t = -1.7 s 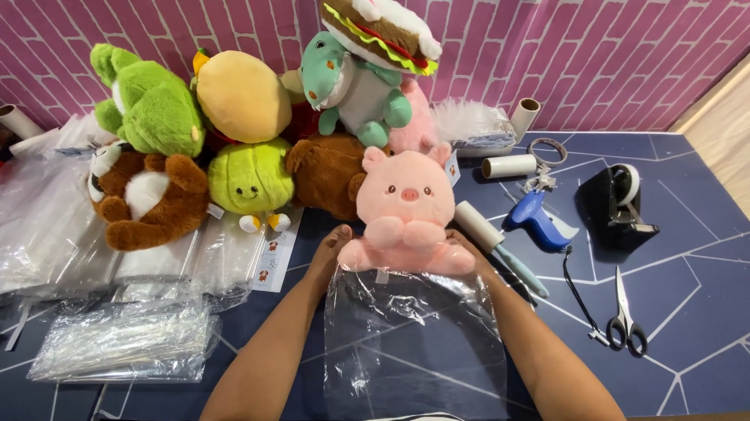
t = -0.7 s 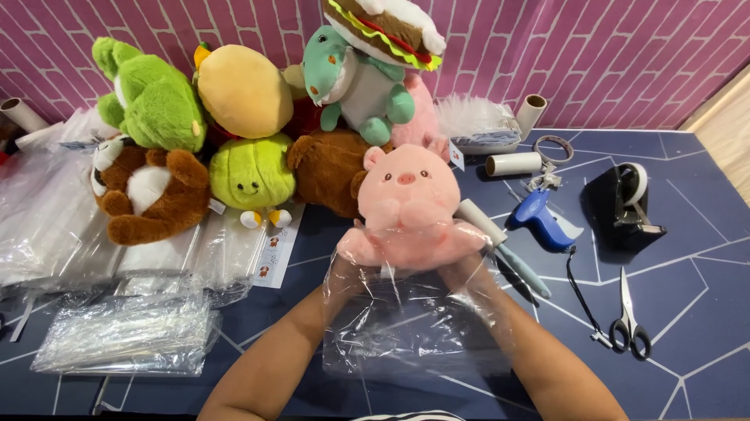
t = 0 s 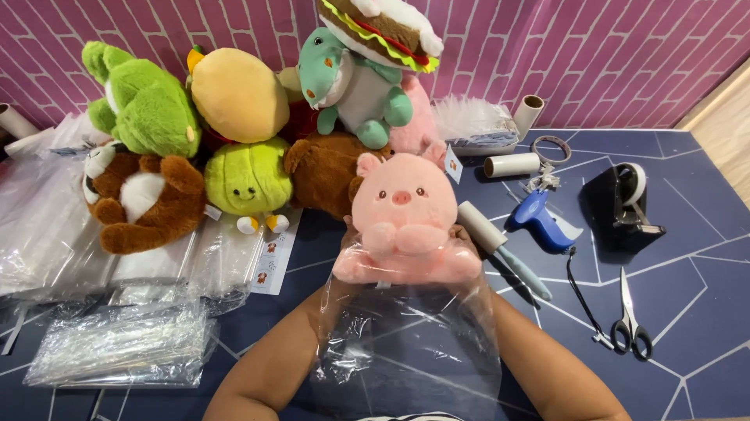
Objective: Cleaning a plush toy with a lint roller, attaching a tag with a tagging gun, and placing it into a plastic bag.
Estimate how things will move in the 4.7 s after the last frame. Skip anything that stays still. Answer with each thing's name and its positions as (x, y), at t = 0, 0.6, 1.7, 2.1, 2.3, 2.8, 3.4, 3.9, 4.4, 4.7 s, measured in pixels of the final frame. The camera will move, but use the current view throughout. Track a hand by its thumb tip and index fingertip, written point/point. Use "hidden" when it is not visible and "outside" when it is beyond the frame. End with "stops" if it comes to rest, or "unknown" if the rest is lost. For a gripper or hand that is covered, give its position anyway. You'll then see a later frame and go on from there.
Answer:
pink pig plush toy: (405, 221) (390, 235) (393, 256) (397, 253) (399, 253) (404, 253) (429, 266) (425, 281) (422, 280) (415, 277)
clear plastic bag: (408, 325) (397, 338) (391, 355) (421, 356) (413, 357) (392, 347) (425, 349) (426, 339) (420, 339) (414, 334)
left hand: (355, 216)/(380, 223) (334, 220)/(361, 221) (336, 232)/(350, 213) (330, 245)/(352, 223) (363, 275)/(359, 234) (381, 277)/(378, 257) (411, 285)/(424, 269) (416, 263)/(426, 279) (404, 252)/(405, 250) (389, 250)/(383, 263)
right hand: (445, 230)/(441, 235) (442, 233)/(426, 236) (435, 282)/(433, 252) (442, 259)/(443, 245) (447, 272)/(445, 261) (454, 259)/(448, 270) (456, 298)/(461, 290) (459, 242)/(453, 247) (447, 239)/(446, 246) (443, 240)/(445, 247)

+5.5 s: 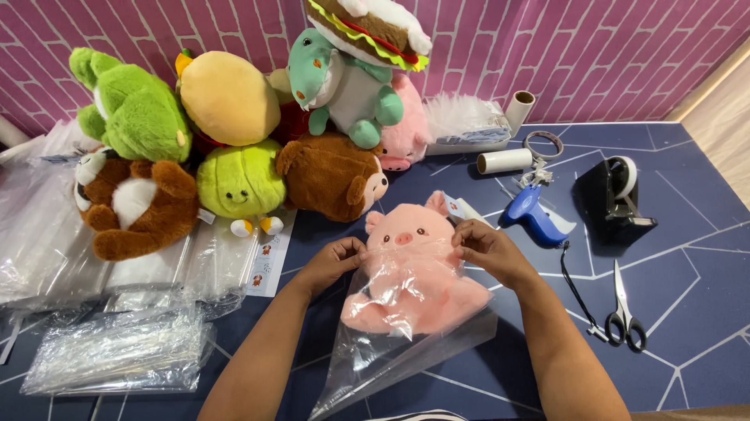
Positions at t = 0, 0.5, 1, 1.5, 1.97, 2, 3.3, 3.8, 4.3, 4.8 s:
pink pig plush toy: (411, 270) (419, 266) (417, 270) (415, 260) (409, 271) (409, 273) (389, 293) (393, 309) (395, 316) (383, 305)
clear plastic bag: (404, 320) (421, 314) (426, 312) (425, 319) (410, 321) (411, 323) (387, 323) (394, 332) (396, 338) (383, 332)
left hand: (369, 254)/(367, 256) (373, 268)/(371, 258) (369, 289)/(368, 282) (351, 254)/(353, 253) (341, 257)/(344, 259) (340, 257)/(342, 258) (336, 238)/(347, 246) (338, 253)/(342, 257) (342, 259)/(345, 258) (339, 244)/(346, 246)
right hand: (451, 252)/(453, 249) (455, 225)/(455, 234) (457, 248)/(450, 241) (464, 232)/(460, 233) (460, 228)/(454, 234) (460, 229)/(454, 234) (434, 234)/(441, 226) (437, 231)/(432, 228) (434, 255)/(429, 242) (421, 266)/(421, 260)

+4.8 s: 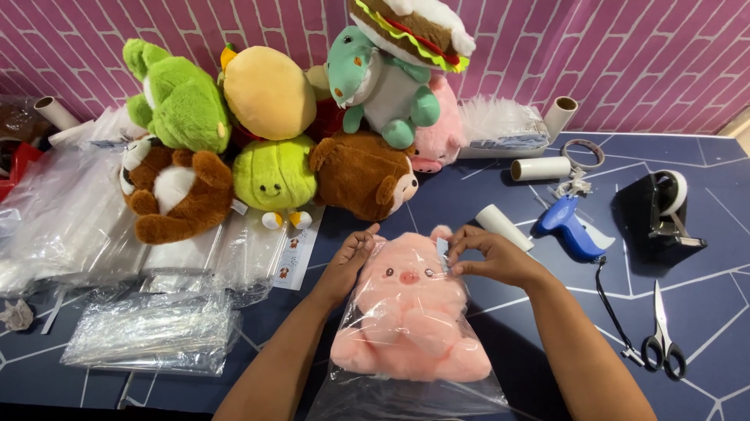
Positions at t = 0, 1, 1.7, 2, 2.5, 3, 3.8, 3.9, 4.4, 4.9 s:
pink pig plush toy: (410, 308) (406, 329) (425, 336) (428, 332) (409, 298) (411, 266) (413, 267) (413, 269) (416, 238) (416, 272)
clear plastic bag: (409, 336) (404, 321) (424, 317) (428, 312) (409, 285) (408, 251) (410, 252) (410, 253) (425, 239) (414, 292)
left hand: (369, 244)/(375, 246) (356, 224)/(362, 225) (368, 204)/(379, 213) (364, 237)/(388, 233) (375, 236)/(372, 230) (371, 213)/(372, 209) (379, 223)/(355, 190) (383, 229)/(370, 214) (394, 235)/(391, 232) (377, 316)/(382, 317)
right hand: (451, 272)/(451, 265) (449, 225)/(444, 232) (470, 210)/(463, 217) (481, 206)/(469, 210) (500, 197)/(475, 180) (459, 197)/(456, 175) (462, 198)/(468, 171) (460, 194)/(464, 163) (484, 225)/(520, 211) (447, 345)/(449, 353)

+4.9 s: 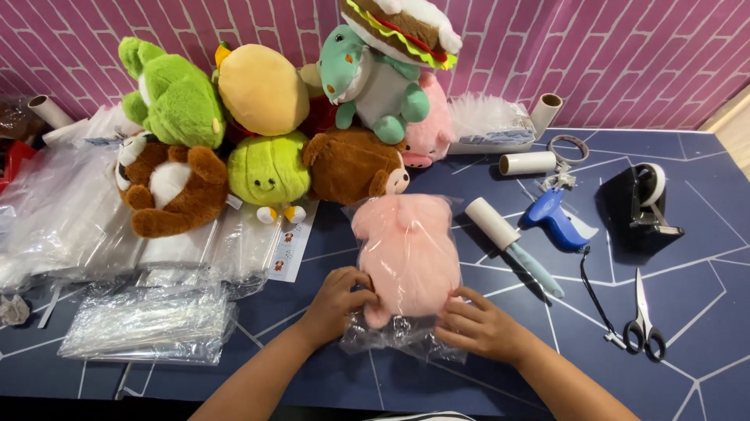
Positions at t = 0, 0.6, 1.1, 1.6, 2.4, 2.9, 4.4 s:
pink pig plush toy: (408, 257) (415, 248) (414, 251) (413, 252) (413, 252) (404, 240) (410, 247)
left hand: (371, 301)/(375, 302) (366, 338)/(362, 328) (350, 347)/(364, 344) (354, 359)/(363, 366) (370, 355)/(366, 341) (378, 367)/(376, 364) (362, 350)/(365, 337)
right hand: (437, 325)/(439, 332) (467, 339)/(478, 317) (493, 321)/(489, 316) (490, 349)/(489, 323) (433, 343)/(403, 332) (386, 311)/(365, 286) (496, 335)/(499, 330)

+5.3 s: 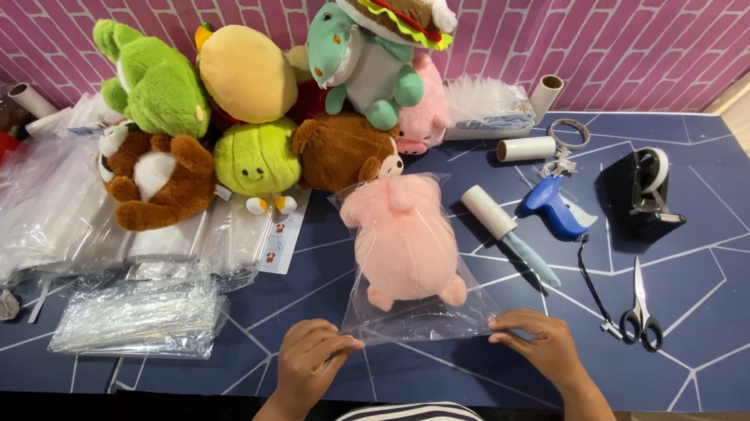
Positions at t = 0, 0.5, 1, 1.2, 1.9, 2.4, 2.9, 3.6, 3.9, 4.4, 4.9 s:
left hand: (357, 341)/(357, 343) (348, 347)/(354, 343) (352, 353)/(359, 353) (350, 336)/(356, 335) (350, 329)/(364, 329) (358, 331)/(351, 346) (358, 335)/(354, 340) (359, 338)/(371, 338) (352, 329)/(362, 326) stops
right hand: (490, 339)/(492, 327) (494, 337)/(498, 331) (493, 338)/(491, 337) (495, 325)/(492, 329) (496, 303)/(485, 301) (480, 316)/(480, 326) (479, 331)/(476, 306) (492, 325)/(496, 324) (490, 323)/(481, 330) (474, 330)/(475, 320) (475, 330)/(480, 311)

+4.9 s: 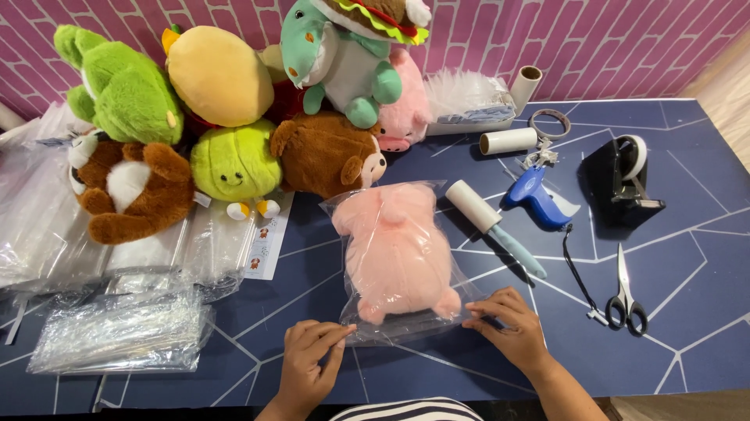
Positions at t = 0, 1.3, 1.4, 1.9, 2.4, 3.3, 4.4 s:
pink pig plush toy: (396, 251) (396, 252) (396, 252) (396, 251) (396, 251) (391, 246) (389, 238)
clear plastic bag: (398, 262) (396, 259) (396, 259) (397, 257) (396, 255) (392, 250) (390, 240)
left hand: (341, 340)/(354, 328) (338, 320)/(344, 338) (339, 322)/(342, 340) (346, 316)/(319, 318) (339, 308)/(332, 305) (334, 303)/(329, 298) (388, 309)/(395, 309)
right hand: (464, 325)/(467, 306) (466, 308)/(463, 316) (466, 307)/(469, 318) (465, 301)/(469, 312) (467, 297)/(478, 296) (413, 311)/(414, 310) (413, 307)/(409, 301)

